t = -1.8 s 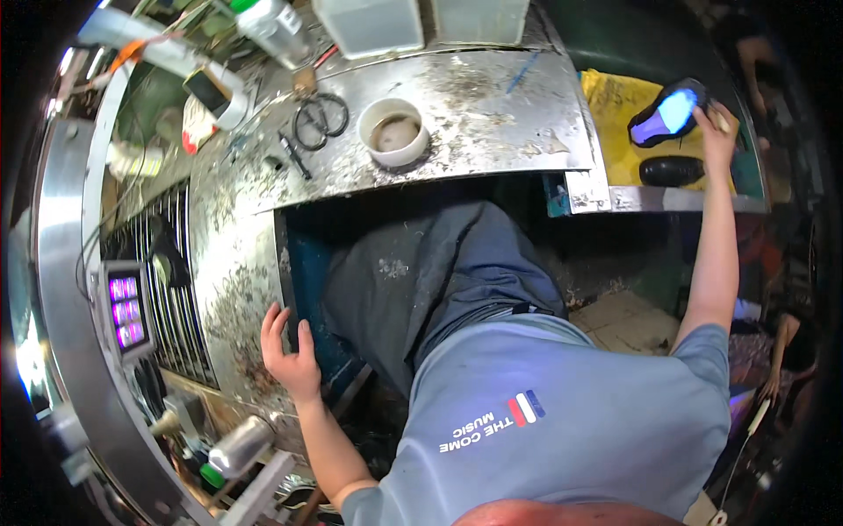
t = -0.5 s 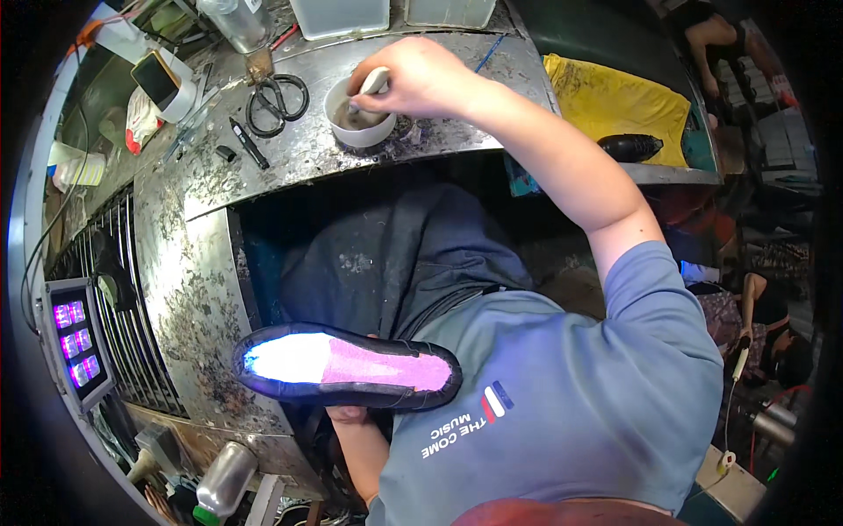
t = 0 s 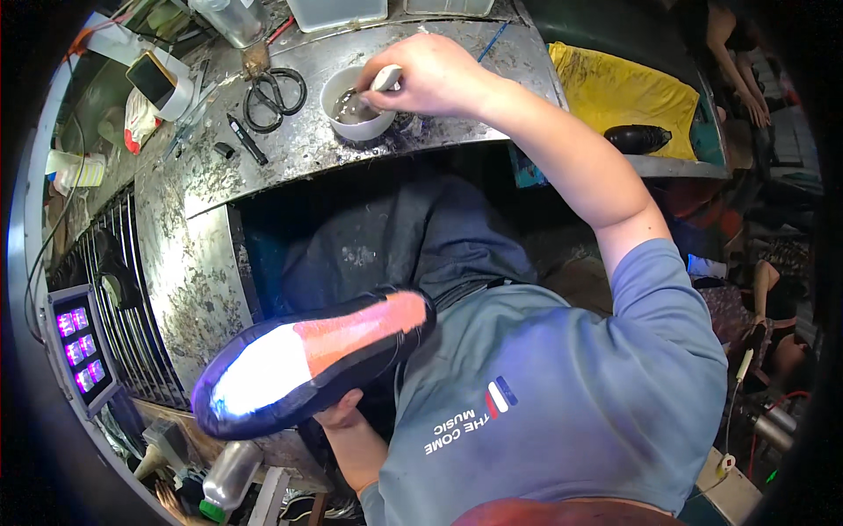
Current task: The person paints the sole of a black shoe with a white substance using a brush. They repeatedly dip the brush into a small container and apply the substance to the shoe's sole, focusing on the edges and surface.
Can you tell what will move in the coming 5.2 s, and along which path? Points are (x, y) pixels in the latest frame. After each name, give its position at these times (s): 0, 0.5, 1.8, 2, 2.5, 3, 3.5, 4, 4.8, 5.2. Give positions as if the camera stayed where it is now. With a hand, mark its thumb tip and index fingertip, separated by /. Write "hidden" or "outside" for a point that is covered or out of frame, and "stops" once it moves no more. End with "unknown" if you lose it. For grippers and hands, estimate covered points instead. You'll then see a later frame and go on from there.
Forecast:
black leather shoe: (311, 362) (337, 372) (318, 358) (312, 357) (293, 358) (256, 346) (302, 362) (322, 362) (333, 360) (327, 357)
cream-handled paintbrush: (378, 84) (391, 99) (445, 260) (459, 283) (509, 316) (488, 345) (377, 309) (376, 310) (378, 76) (376, 74)
left hand: (342, 390)/(305, 349) (311, 369)/(276, 366) (273, 362)/(254, 330) (282, 361)/(245, 326) (294, 362)/(233, 329) (345, 374)/(295, 343) (352, 402)/(317, 353) (306, 391)/(310, 330) (272, 380)/(291, 340) (265, 376)/(283, 334)
right hand: (368, 94)/(367, 80) (377, 125)/(359, 108) (391, 325)/(393, 293) (410, 330)/(411, 297) (487, 365)/(488, 331) (426, 353)/(429, 308) (303, 349)/(311, 307) (333, 344)/(337, 310) (366, 94)/(366, 75) (356, 90)/(354, 72)

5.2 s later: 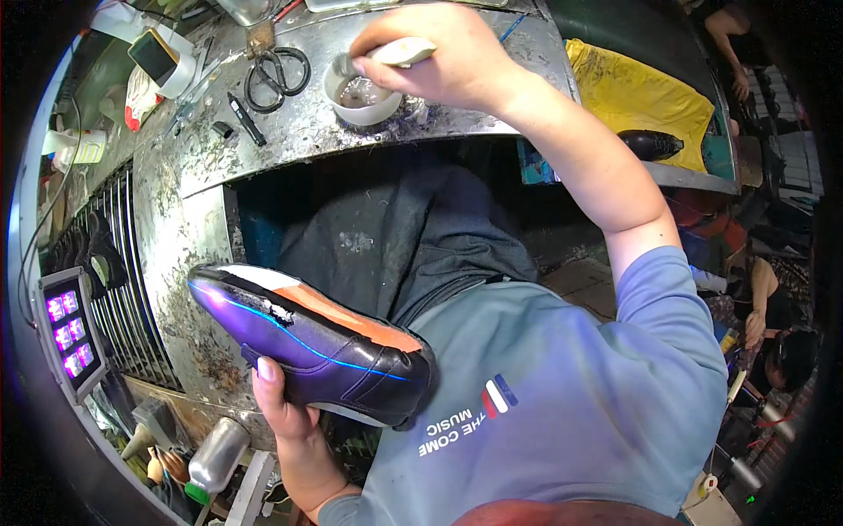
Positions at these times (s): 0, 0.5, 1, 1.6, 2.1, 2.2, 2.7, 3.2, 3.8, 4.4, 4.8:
black leather shoe: (316, 346) (317, 344) (294, 344) (282, 340) (278, 342) (278, 342) (283, 340) (315, 351) (301, 327) (300, 363) (306, 391)
cream-handled paintbrush: (385, 55) (374, 234) (380, 308) (417, 351) (433, 361) (439, 362) (510, 385) (548, 317) (375, 43) (380, 260) (364, 323)
left hand: (252, 362)/(273, 319) (270, 366)/(287, 318) (264, 361)/(275, 325) (246, 355)/(267, 333) (253, 360)/(267, 343) (255, 360)/(269, 352) (240, 355)/(266, 313) (311, 333)/(307, 307) (306, 321)/(357, 276) (314, 322)/(347, 289) (313, 331)/(328, 309)
right hand: (363, 71)/(362, 52) (331, 292)/(317, 259) (358, 333)/(351, 307) (393, 354)/(397, 314) (411, 364)/(399, 324) (402, 363)/(394, 327) (414, 348)/(404, 329) (391, 310)/(364, 283) (357, 58)/(358, 47) (337, 308)/(317, 274) (339, 340)/(320, 316)

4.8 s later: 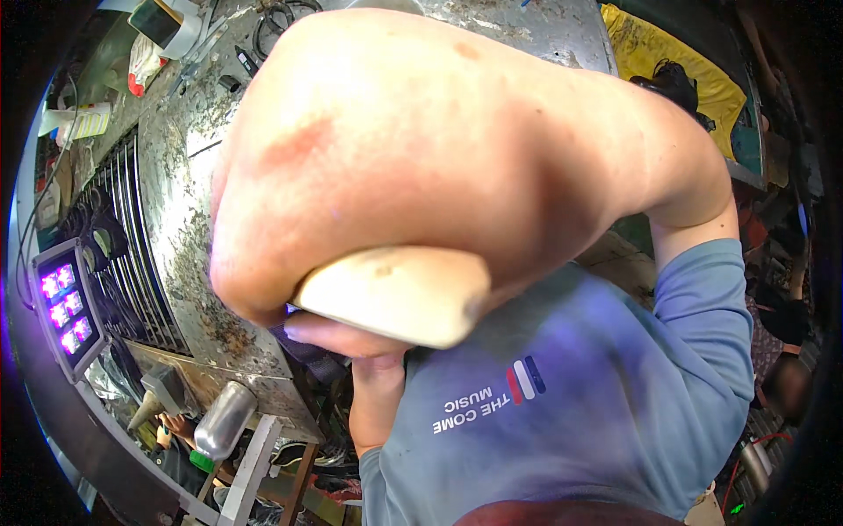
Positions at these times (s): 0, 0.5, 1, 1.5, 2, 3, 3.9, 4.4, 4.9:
black leather shoe: (314, 358) (303, 373) (299, 379) (302, 366) (313, 339) (124, 250) hidden hidden hidden
black leather shoe: (669, 87) (669, 87) (669, 87) (669, 87) (669, 87) (669, 87) (669, 87) (714, 100) hidden
cream-handled paintbrush: (375, 292) (399, 289) (402, 300) (405, 270) (402, 154) (435, 59) (648, 49) (645, 74) hidden
left hand: (323, 293)/(340, 269) (340, 286)/(353, 272) (356, 276)/(359, 294) (361, 279)/(386, 275) (343, 321)/(375, 264) (119, 246)/(115, 255) (165, 262)/(149, 259) (237, 285)/(218, 275) (378, 229)/(335, 160)
right hand: (344, 312)/(322, 283) (354, 304)/(323, 285) (358, 298)/(333, 279) (357, 286)/(333, 270) (368, 207)/(342, 189) (442, 84)/(421, 58) (629, 30)/(618, 9) (646, 85)/(644, 67) unknown

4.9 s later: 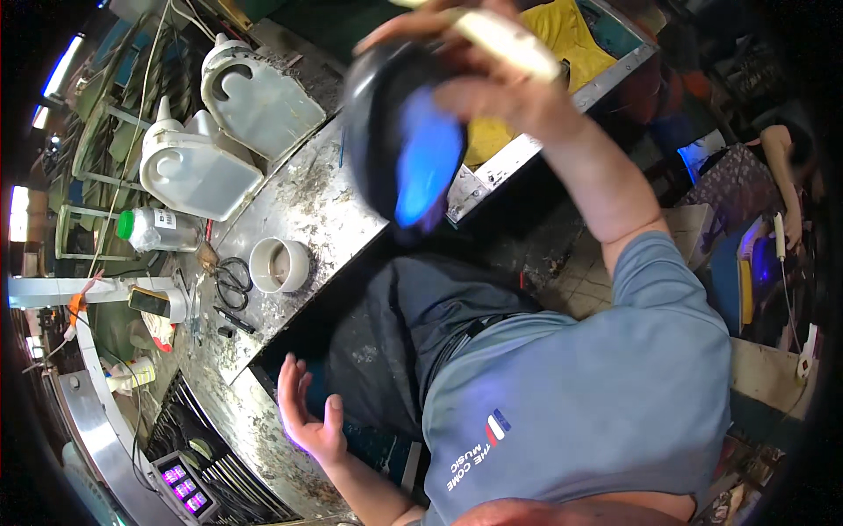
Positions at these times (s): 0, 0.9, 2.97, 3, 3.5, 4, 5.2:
black leather shoe: (406, 131) (365, 440) (325, 445) (325, 445) (323, 442) (316, 446) (317, 448)
cream-handled paintbrush: (494, 36) (262, 254) (315, 382) (316, 381) (341, 396) (361, 394) (302, 412)
left hand: (335, 391)/(293, 366) (358, 443)/(353, 409) (313, 458)/(295, 451) (312, 457)/(294, 450) (312, 454)/(284, 442) (325, 452)/(288, 447) (334, 466)/(322, 439)
right hand: (449, 93)/(415, 11) (266, 270)/(263, 259) (317, 427)/(314, 412) (317, 428)/(314, 412) (324, 431)/(317, 424) (353, 419)/(346, 409) (288, 438)/(280, 425)

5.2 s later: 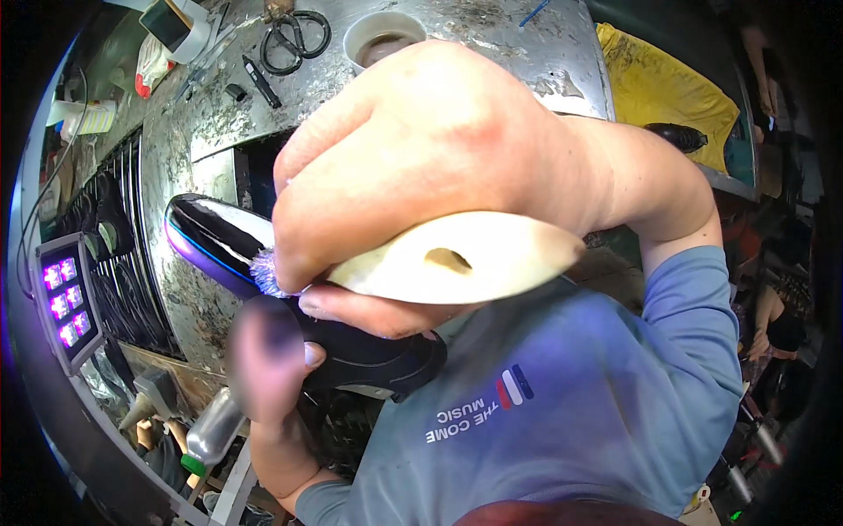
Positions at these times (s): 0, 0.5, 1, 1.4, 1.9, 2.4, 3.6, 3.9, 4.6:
black leather shoe: (310, 313) (329, 318) (338, 311) (332, 320) (329, 319) (331, 316) (297, 313) (294, 315) hidden
cream-handled paintbrush: (421, 263) (415, 267) (417, 131) (407, 29) (417, 15) (361, 210) (434, 289) (458, 315) (583, 406)
left hand: (316, 348)/(296, 292) (269, 323)/(304, 273) (267, 302)/(299, 272) (248, 307)/(282, 282) (245, 309)/(279, 277) (276, 315)/(304, 278) (251, 310)/(276, 283) (243, 316)/(271, 283) (271, 285)/(307, 249)
right hand: (349, 303)/(340, 266) (355, 306)/(354, 265) (360, 186)/(339, 156) (399, 44)/(400, 30) (386, 40)/(379, 18) (327, 268)/(299, 238) (421, 301)/(409, 275) (431, 302)/(414, 278) (449, 311)/(420, 282)

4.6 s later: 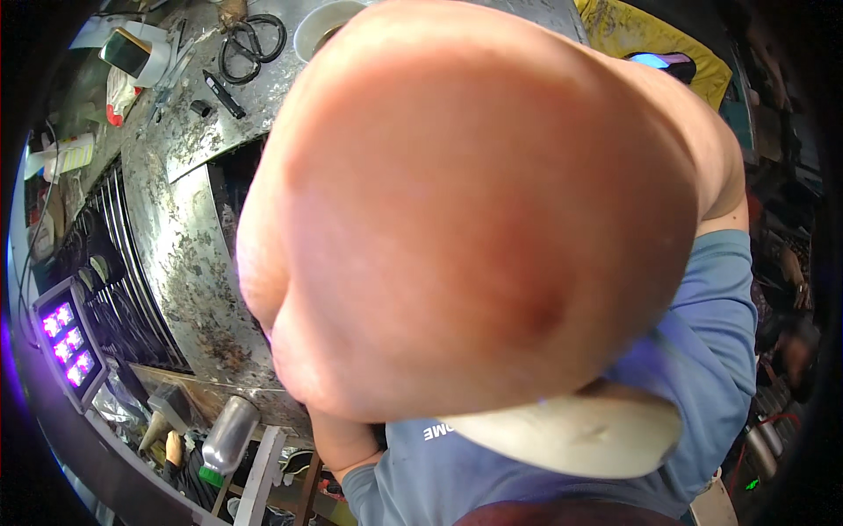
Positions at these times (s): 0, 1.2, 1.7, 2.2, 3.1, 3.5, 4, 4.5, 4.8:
black leather shoe: hidden (285, 297) (276, 358) (277, 367) (281, 395) (287, 388) (289, 356) (275, 350) (276, 322)
cream-handled paintbrush: (553, 431) (354, 15) (285, 273) (293, 265) (332, 293) (321, 267) (302, 202) (332, 101) (363, 101)
left hand: (258, 295)/(289, 254) (322, 274)/(347, 241) (319, 279)/(349, 247) (344, 273)/(361, 249) (347, 280)/(348, 288) (349, 295)/(353, 299) (345, 314)/(351, 304) (279, 331)/(304, 287) (239, 346)/(251, 304)
right hand: (401, 332)/(368, 303) (326, 35)/(327, 25) (248, 307)/(229, 277) (277, 332)/(246, 298) (315, 358)/(279, 341) (307, 338)/(289, 310) (307, 277)/(295, 240) (336, 162)/(303, 139) (353, 131)/(324, 110)

